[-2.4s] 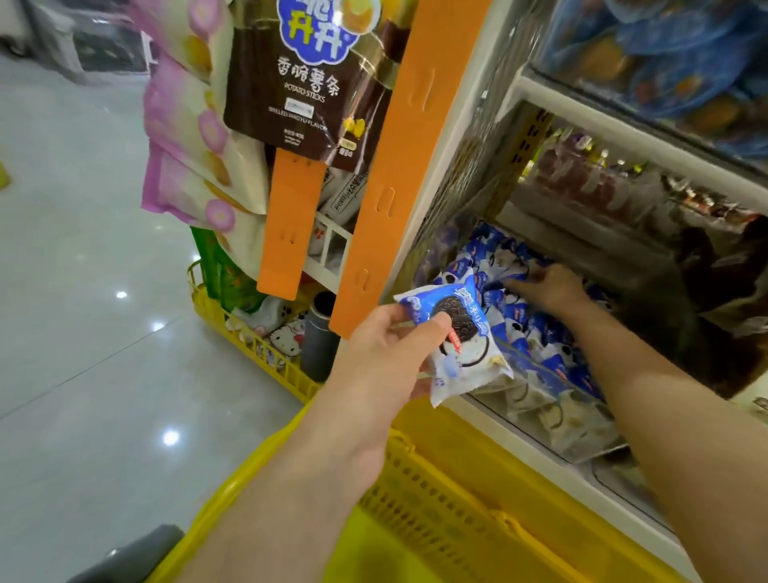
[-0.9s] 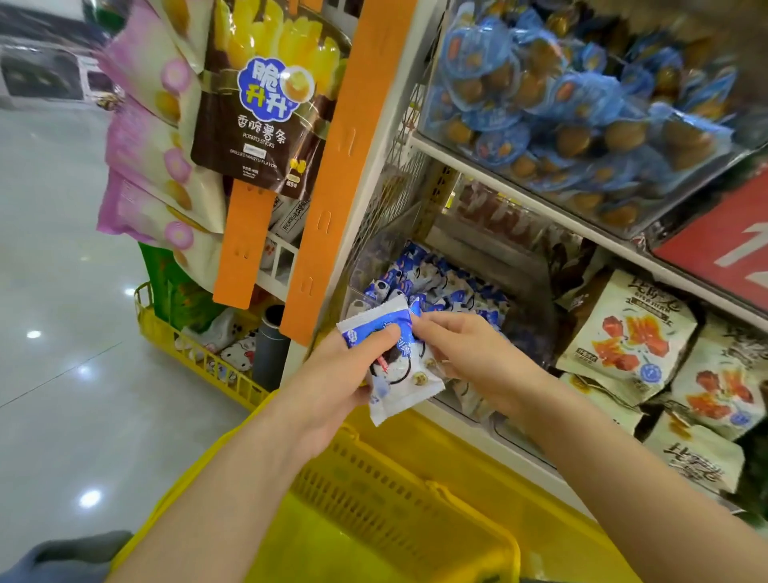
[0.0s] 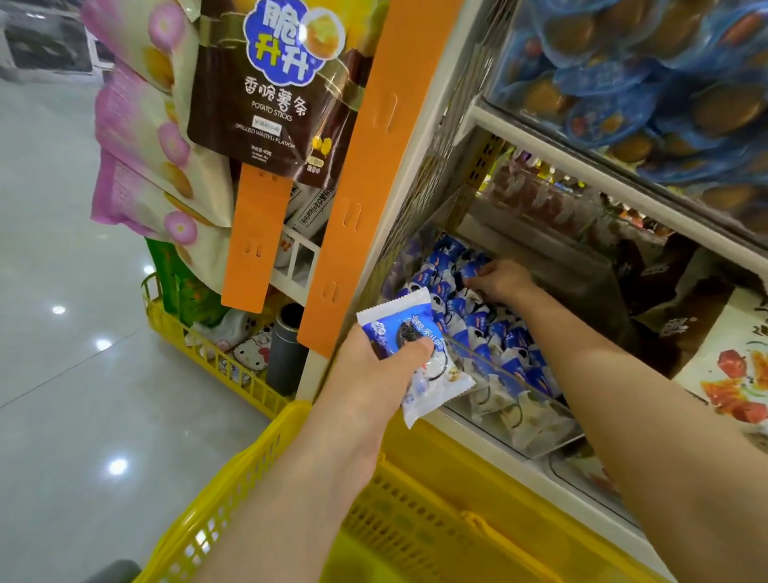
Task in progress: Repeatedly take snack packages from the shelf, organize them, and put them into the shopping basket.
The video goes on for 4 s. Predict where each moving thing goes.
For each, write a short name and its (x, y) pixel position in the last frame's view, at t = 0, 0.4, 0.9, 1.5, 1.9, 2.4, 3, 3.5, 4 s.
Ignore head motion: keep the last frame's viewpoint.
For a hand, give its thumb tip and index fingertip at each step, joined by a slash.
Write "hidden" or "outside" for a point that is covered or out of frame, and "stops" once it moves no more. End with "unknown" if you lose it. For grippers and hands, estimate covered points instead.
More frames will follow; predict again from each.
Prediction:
blue and white cookie packet: (416, 355) (419, 357) (425, 378) (484, 475) (483, 495) (472, 437) (477, 501) (463, 431) (480, 449)
left hand: (434, 338)/(411, 323) (436, 340)/(415, 322) (434, 370)/(427, 348) (488, 432)/(492, 433) (477, 429)/(495, 452) (473, 420)/(466, 406) (472, 438)/(478, 470) (435, 394)/(479, 439) (478, 446)/(490, 424)
right hand: (459, 280)/(475, 288) (454, 272)/(468, 294) (482, 273)/(465, 280) (495, 420)/(486, 434) (492, 447)/(491, 445) (457, 484)/(489, 436) (485, 447)/(480, 448) (482, 461)/(478, 455) (510, 423)/(485, 427)

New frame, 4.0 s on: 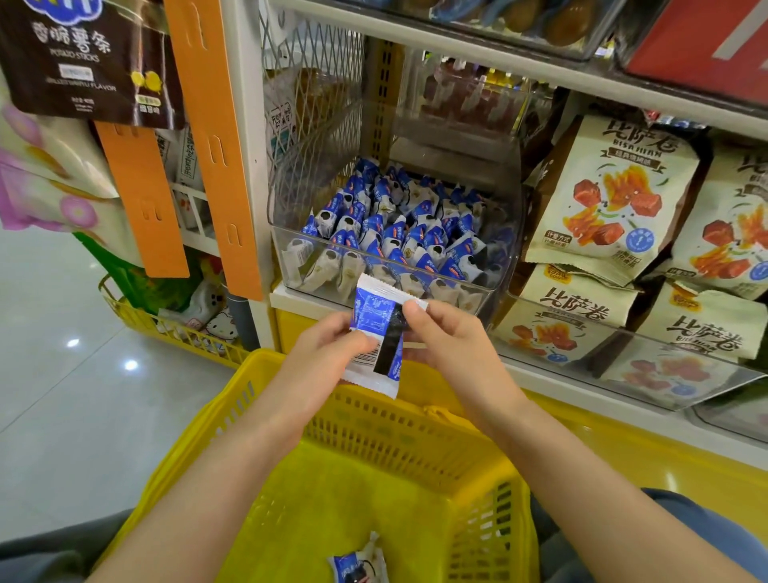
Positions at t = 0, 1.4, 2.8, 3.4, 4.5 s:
blue and white cookie packet: (380, 335) (391, 358) (370, 331) (378, 332) (322, 236)
left hand: (375, 331)/(387, 312) (388, 343)/(401, 319) (351, 333)/(366, 297) (388, 337)/(381, 307) (326, 235)/(313, 218)
right hand: (402, 305)/(386, 316) (380, 321)/(379, 323) (365, 319)/(365, 297) (394, 291)/(383, 313) (402, 209)/(416, 210)

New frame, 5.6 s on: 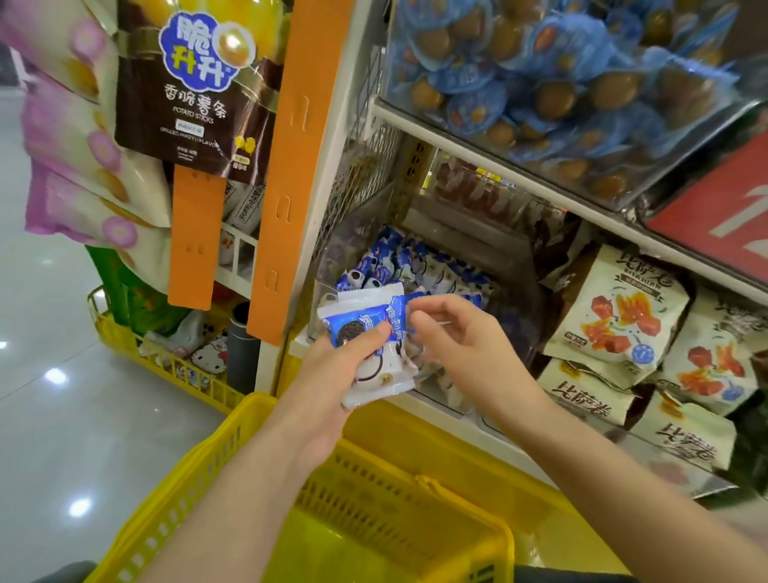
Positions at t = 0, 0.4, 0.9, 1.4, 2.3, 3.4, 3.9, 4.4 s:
blue and white cookie packet: (394, 308) (391, 300) (435, 262) hidden hidden hidden hidden hidden
blue and white cookie packet: (366, 350) (364, 335) (356, 326) (362, 332) (368, 347) (404, 378) (404, 392) (413, 419)
left hand: (396, 326)/(396, 310) (390, 311)/(398, 300) (377, 300)/(372, 300) (382, 304)/(374, 301) (380, 335)/(371, 319) (404, 386)/(392, 363) (382, 362)/(390, 367) (405, 383)/(418, 396)
right hand: (408, 308)/(401, 297) (393, 295)/(390, 309) (444, 254)/(449, 257) (430, 272)/(439, 281) (398, 268)/(392, 286) (438, 381)/(438, 381) (437, 391)/(441, 361) (415, 403)/(414, 392)

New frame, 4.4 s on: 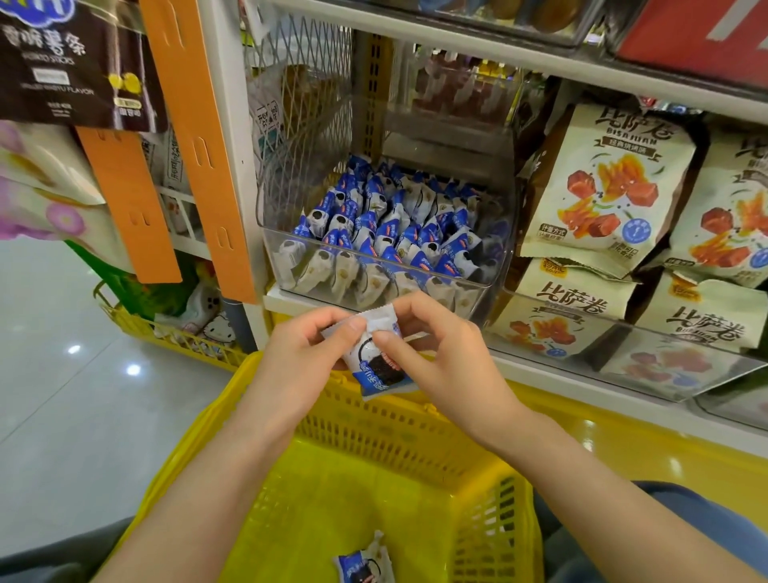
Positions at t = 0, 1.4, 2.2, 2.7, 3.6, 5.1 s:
blue and white cookie packet: (374, 351) (361, 340) (383, 331) (372, 338) (378, 328) (305, 244)
left hand: (362, 316)/(379, 327) (368, 328)/(382, 312) (381, 337)/(379, 304) (344, 323)/(353, 341) (380, 317)/(388, 318) (309, 235)/(302, 224)
right hand: (372, 335)/(371, 323) (363, 342)/(359, 303) (388, 318)/(388, 298) (368, 333)/(370, 302) (378, 311)/(377, 304) (415, 193)/(444, 212)

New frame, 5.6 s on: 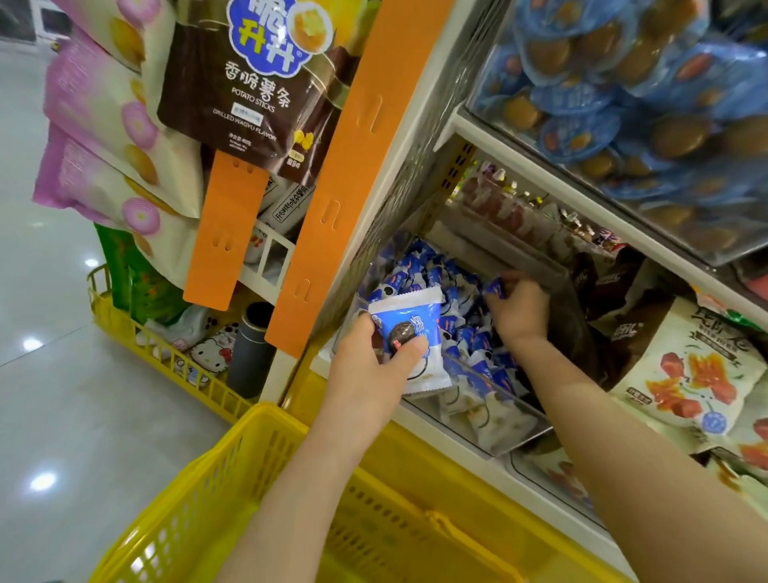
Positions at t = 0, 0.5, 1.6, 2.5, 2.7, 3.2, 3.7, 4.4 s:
blue and white cookie packet: (410, 340) (392, 344) (500, 280) hidden hidden hidden hidden hidden
blue and white cookie packet: (494, 290) (443, 341) (420, 346) (408, 343) (409, 345) (446, 394) (465, 454) (430, 424)
left hand: (420, 333)/(406, 313) (453, 338)/(431, 319) (422, 317)/(418, 308) (410, 317)/(400, 311) (413, 318)/(403, 314) (454, 369)/(450, 349) (457, 399)/(460, 428) (417, 408)/(419, 388)
right hand: (490, 290)/(496, 282) (452, 322)/(458, 298) (503, 282)/(510, 276) (457, 308)/(460, 315) (459, 302)/(465, 310) (461, 363)/(449, 352) (472, 413)/(469, 412) (425, 463)/(441, 418)

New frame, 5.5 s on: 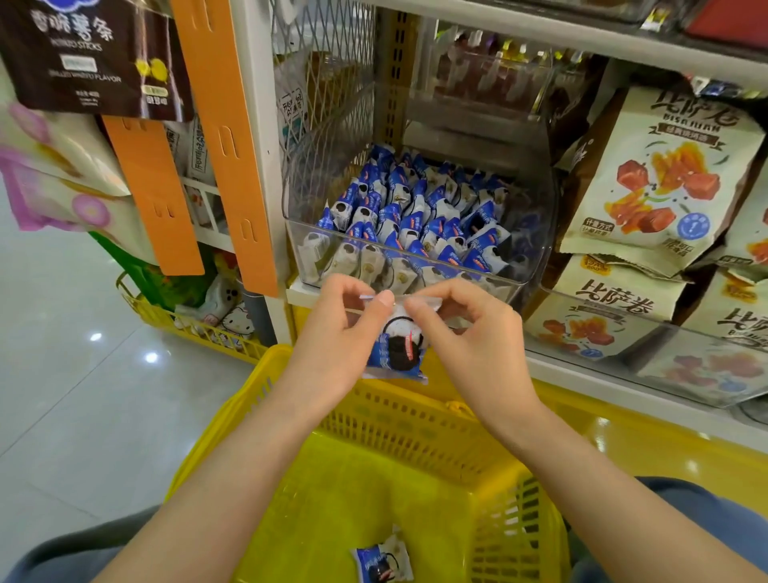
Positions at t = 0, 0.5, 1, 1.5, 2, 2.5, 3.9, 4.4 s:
blue and white cookie packet: (395, 339) (385, 296) (393, 311) (401, 311) (396, 328) (388, 312) (346, 160) (347, 159)
left hand: (387, 287)/(382, 292) (360, 283)/(392, 294) (386, 295)/(381, 271) (407, 310)/(399, 267) (378, 303)/(394, 288) (374, 292)/(406, 293) (350, 144)/(351, 135) (349, 141)/(351, 133)
right hand: (409, 297)/(406, 298) (410, 301)/(409, 297) (407, 300)/(394, 294) (411, 299)/(414, 306) (386, 319)/(392, 297) (405, 298)/(404, 271) (469, 202)/(478, 195) (469, 216)/(476, 216)

